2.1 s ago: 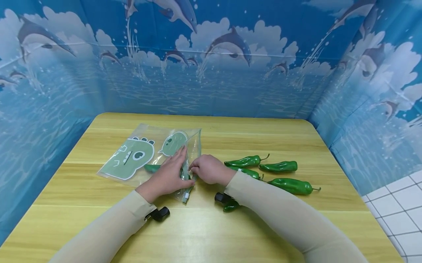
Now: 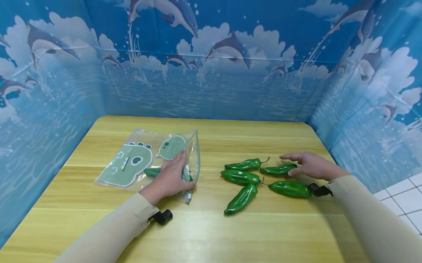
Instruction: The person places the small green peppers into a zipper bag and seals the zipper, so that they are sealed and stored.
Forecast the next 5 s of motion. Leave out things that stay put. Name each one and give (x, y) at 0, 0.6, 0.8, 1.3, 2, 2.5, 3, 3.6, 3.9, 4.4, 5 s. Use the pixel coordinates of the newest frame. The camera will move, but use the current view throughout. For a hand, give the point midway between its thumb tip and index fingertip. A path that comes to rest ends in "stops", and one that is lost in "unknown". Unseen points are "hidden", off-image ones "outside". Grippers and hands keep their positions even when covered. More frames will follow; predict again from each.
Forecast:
green pepper: (279, 169) (280, 169) (280, 168) (280, 168) (279, 168) (280, 168) (282, 159) (260, 150) (250, 148) (226, 154) (208, 160)
right hand: (289, 166) (289, 170) (288, 169) (288, 169) (288, 169) (288, 169) (291, 161) (271, 152) (262, 151) (237, 155) (219, 161)

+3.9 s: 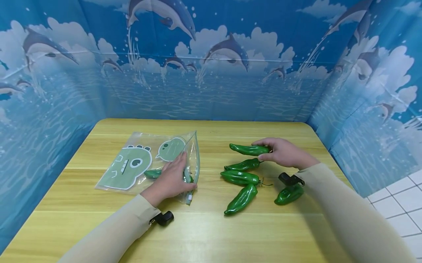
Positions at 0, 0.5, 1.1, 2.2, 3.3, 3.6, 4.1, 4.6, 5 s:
green pepper: (250, 150) (226, 156) (208, 162) (197, 165) (193, 167) (192, 167) (189, 167) (186, 166) (185, 166)
right hand: (261, 151) (237, 156) (219, 162) (207, 165) (206, 166) stops

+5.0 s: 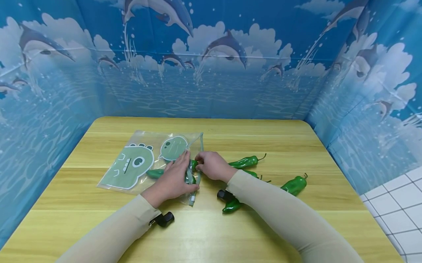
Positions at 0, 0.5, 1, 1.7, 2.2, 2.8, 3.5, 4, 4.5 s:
right hand: (202, 165) (201, 164) (199, 163) (202, 160) (218, 153) (252, 157) (284, 176) (294, 187) (294, 187)

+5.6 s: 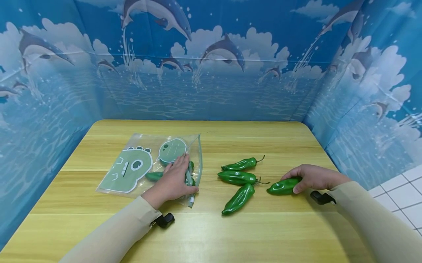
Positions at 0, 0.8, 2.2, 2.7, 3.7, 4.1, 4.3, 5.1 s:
plump green pepper: (286, 187) (287, 187) (268, 159) (239, 158) (217, 166) (213, 166) (212, 166) (202, 167)
right hand: (293, 188) (293, 189) (272, 159) (242, 158) (218, 166) (216, 165) (214, 165) (208, 166)

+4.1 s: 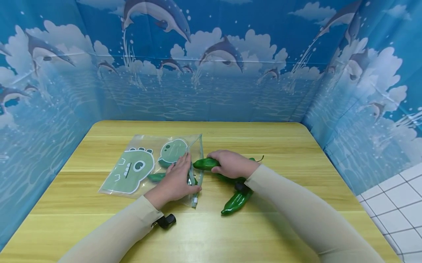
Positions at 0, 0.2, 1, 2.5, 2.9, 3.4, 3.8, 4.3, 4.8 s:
plump green pepper: (212, 164) (210, 164) (201, 166) (195, 168) (195, 169) (190, 168) (186, 167) (185, 167) (180, 165)
right hand: (215, 165) (213, 165) (207, 166) (205, 167) (213, 169) (208, 168) (204, 167) (209, 170) (206, 172)

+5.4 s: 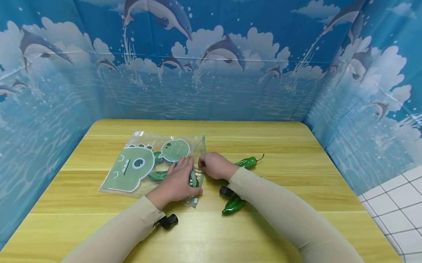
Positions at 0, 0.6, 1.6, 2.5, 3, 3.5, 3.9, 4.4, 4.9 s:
right hand: (207, 169) (205, 168) (213, 159) (222, 156) (231, 159) (240, 161) (245, 163) (250, 164) (252, 164)

